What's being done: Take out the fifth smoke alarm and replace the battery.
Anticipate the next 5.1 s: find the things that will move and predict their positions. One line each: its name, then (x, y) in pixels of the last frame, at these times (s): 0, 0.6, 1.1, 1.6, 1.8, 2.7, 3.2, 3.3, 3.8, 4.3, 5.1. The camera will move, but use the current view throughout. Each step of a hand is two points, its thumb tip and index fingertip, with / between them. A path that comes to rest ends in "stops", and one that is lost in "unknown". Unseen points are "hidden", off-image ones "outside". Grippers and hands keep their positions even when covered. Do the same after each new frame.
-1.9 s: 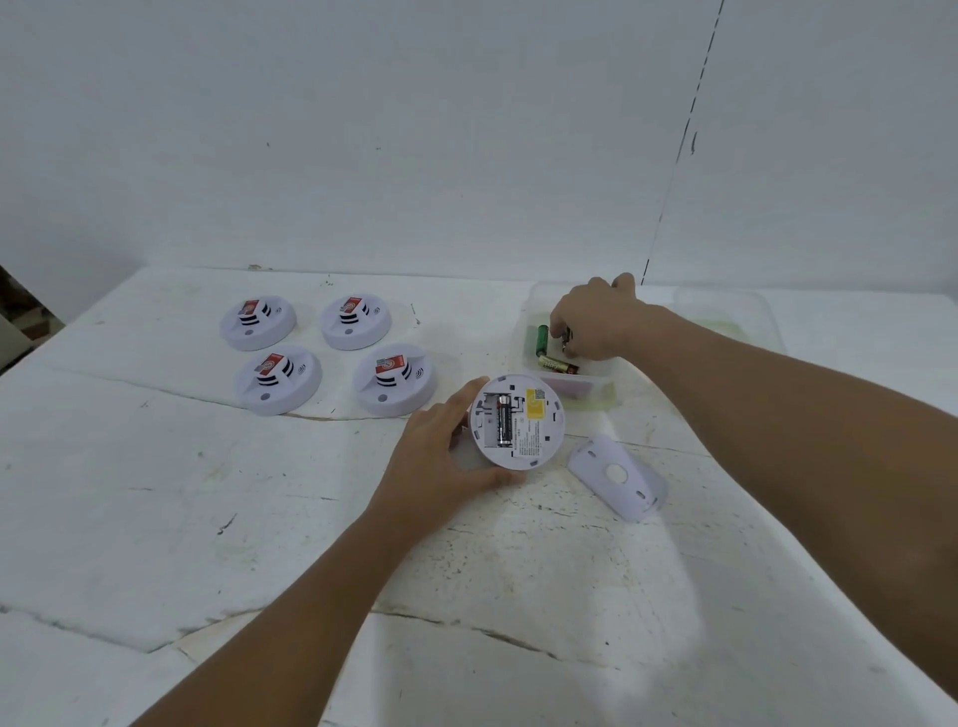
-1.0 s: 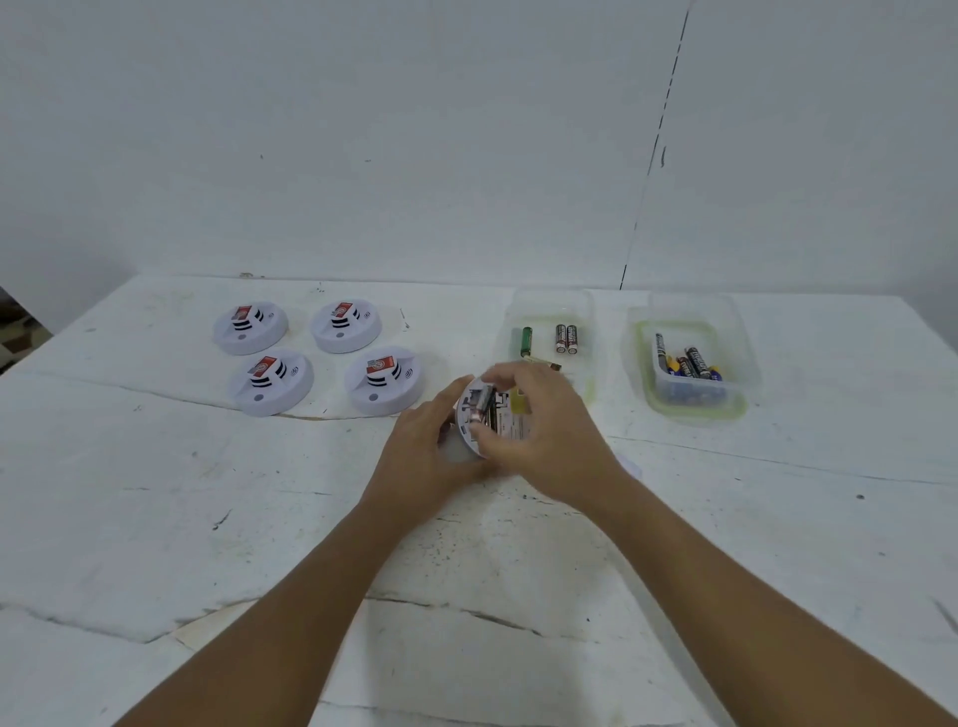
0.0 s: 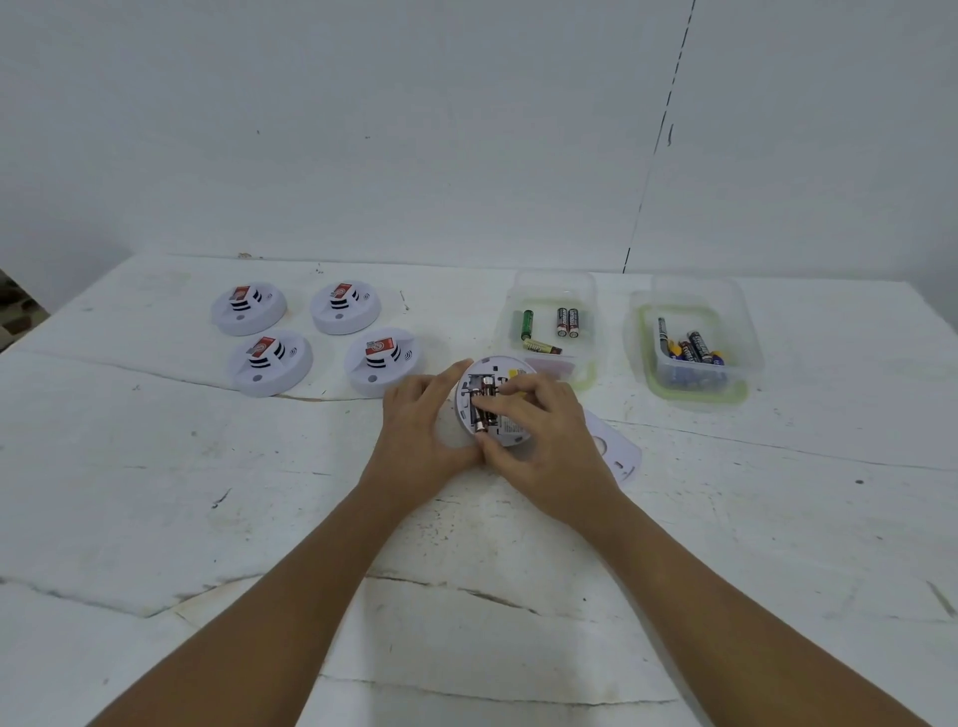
left hand: (490, 447)/(467, 361) (488, 444)/(469, 362) (492, 442)/(468, 363) (491, 444)/(471, 363) (491, 444)/(471, 364) (495, 444)/(474, 364) (508, 444)/(484, 368) (511, 444)/(477, 367) (516, 446)/(493, 368) stops
right hand: (483, 432)/(479, 397) (483, 432)/(487, 401) (486, 426)/(482, 399) (486, 427)/(486, 402) (488, 425)/(481, 414) (491, 430)/(499, 404) (490, 428)/(490, 403) (491, 426)/(489, 404) (493, 421)/(491, 398) (490, 419)/(489, 402) (492, 410)/(489, 406)

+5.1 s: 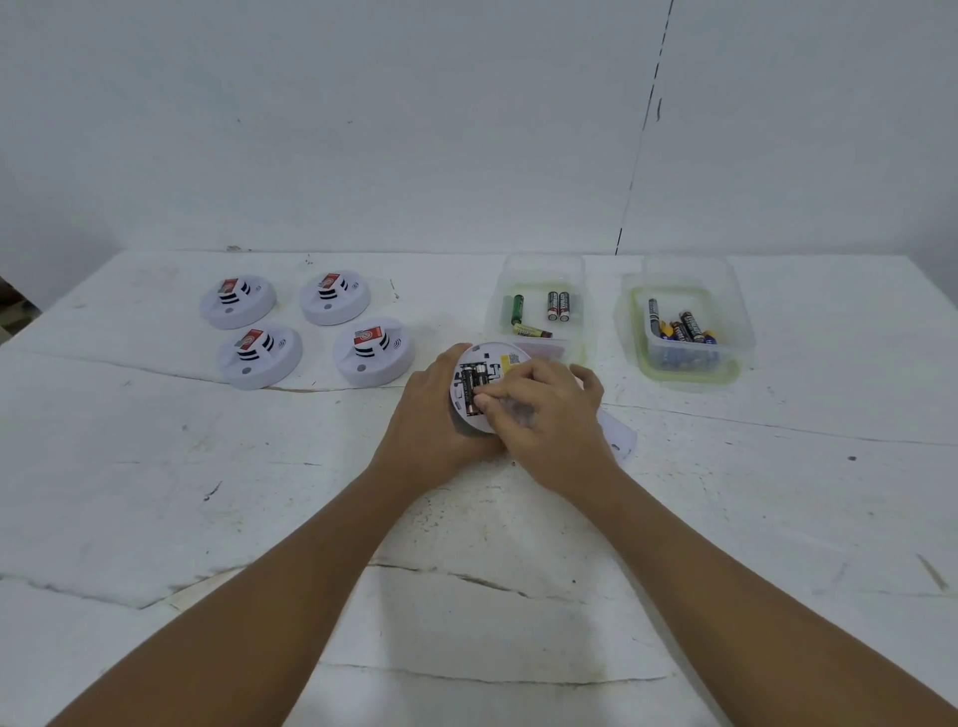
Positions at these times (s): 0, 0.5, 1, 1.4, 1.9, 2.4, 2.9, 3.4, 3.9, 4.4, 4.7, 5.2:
white alarm mounting plate: (614, 435) (580, 420) (553, 386) (496, 396) stops
right hand: (480, 396)/(478, 391) (555, 443)/(591, 403) (533, 415)/(542, 343) (489, 420)/(478, 366) (490, 412)/(469, 377) (496, 418)/(479, 388) (492, 418)/(475, 390) (493, 411)/(475, 388) (497, 408)/(476, 358) (503, 419)/(479, 363) (507, 414)/(472, 361) (521, 406)/(475, 358)

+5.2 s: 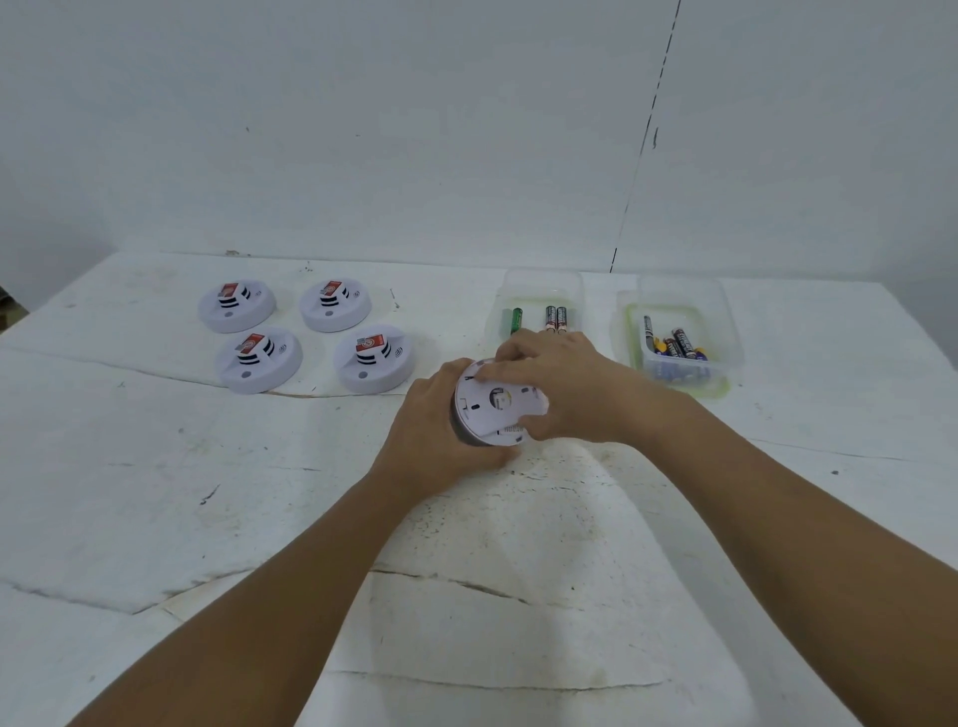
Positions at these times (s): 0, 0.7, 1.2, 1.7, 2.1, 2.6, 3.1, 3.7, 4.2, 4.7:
white round smoke alarm: (495, 403) (496, 404) (485, 394) (514, 396) (510, 408) (506, 412) (511, 396) (511, 408) stops
left hand: (520, 447)/(483, 365) (529, 442)/(496, 366) (496, 432)/(457, 350) (489, 442)/(465, 348) (472, 379)/(488, 386) (458, 379)/(476, 381) (478, 379)/(485, 373) (479, 403)/(480, 382) stops
right hand: (521, 416)/(477, 368) (523, 406)/(494, 364) (481, 385)/(487, 349) (540, 372)/(523, 358) (534, 379)/(514, 369) (540, 381)/(518, 369) (546, 372)/(532, 362) (553, 394)/(544, 375) (524, 438)/(541, 355) (524, 435)/(545, 353)

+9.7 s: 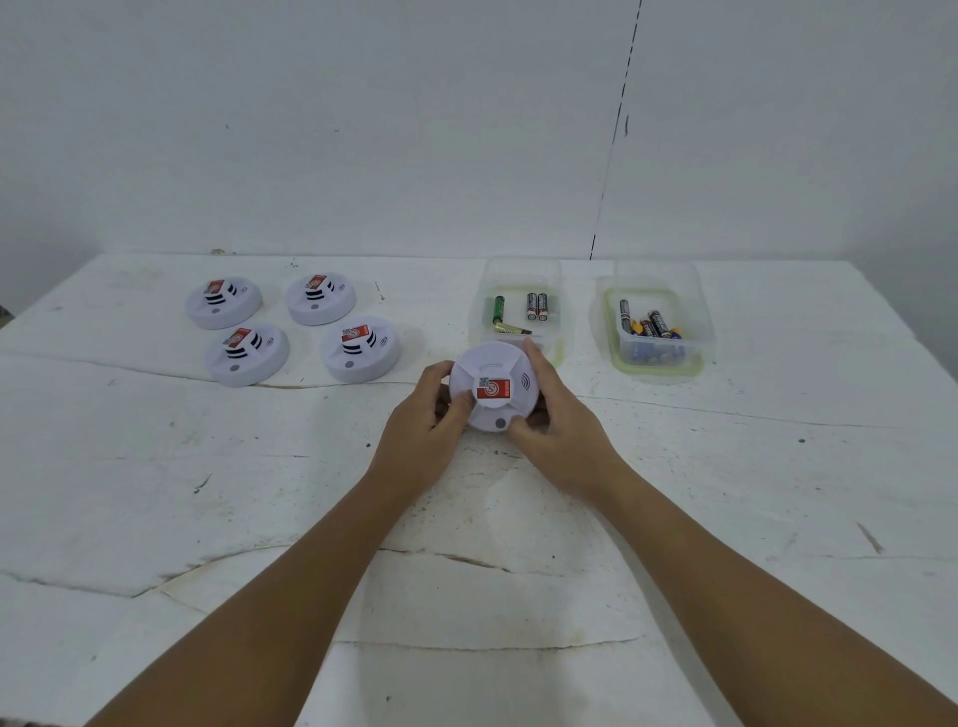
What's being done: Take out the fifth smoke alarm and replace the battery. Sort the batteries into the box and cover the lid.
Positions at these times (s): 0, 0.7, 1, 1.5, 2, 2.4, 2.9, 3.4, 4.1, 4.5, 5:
white round smoke alarm: (494, 387) (426, 281) (421, 274) (424, 295) stops
clear plastic battery box: (522, 307) (522, 307) (522, 307) (522, 307) (522, 307) (522, 307) (517, 298) (493, 373) (475, 427) stops
clear green-rimmed lid: (524, 322) (524, 322) (524, 322) (524, 322) (524, 322) (524, 322) (524, 322) (524, 322) (524, 322) (518, 325) (517, 294)
left hand: (467, 388)/(464, 366) (387, 276)/(395, 271) (392, 265)/(393, 274) (403, 291)/(395, 305) (398, 290)/(392, 287) (448, 300)/(444, 313) (496, 309)/(492, 351) (417, 356)/(426, 371) (429, 380)/(425, 401) (431, 381)/(428, 406) (437, 376)/(424, 397)
right hand: (507, 421)/(516, 338) (415, 326)/(462, 247) (415, 292)/(445, 256) (427, 300)/(449, 290) (425, 303)/(448, 297) (489, 305)/(501, 297) (532, 336)/(509, 338) (514, 312)/(535, 278) (526, 340)/(528, 362) (522, 376)/(512, 360) (522, 293)/(522, 309)

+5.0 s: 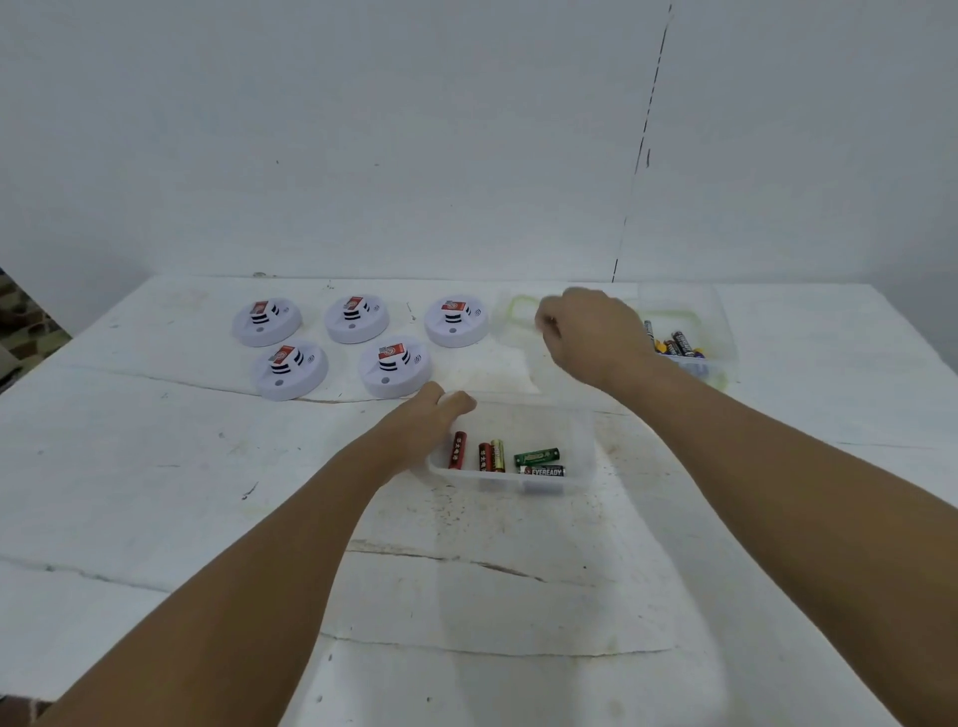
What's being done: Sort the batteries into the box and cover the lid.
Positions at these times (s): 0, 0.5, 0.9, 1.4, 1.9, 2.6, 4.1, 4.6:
clear green-rimmed lid: (546, 315) (486, 307) (504, 408) (512, 431) (513, 434) stops
left hand: (471, 392)/(457, 412) (412, 317)/(427, 352) (437, 405)/(414, 425) (446, 437)/(421, 459) (456, 428)/(442, 399) (472, 448)/(452, 467) (472, 435)/(474, 409) (472, 380)/(462, 380)
right hand: (552, 314)/(551, 329) (593, 293)/(579, 298) (584, 392)/(581, 376) (591, 420)/(589, 406) (590, 420)/(582, 405) (530, 403)/(534, 392) (536, 413)/(539, 455) (539, 392)/(554, 377)

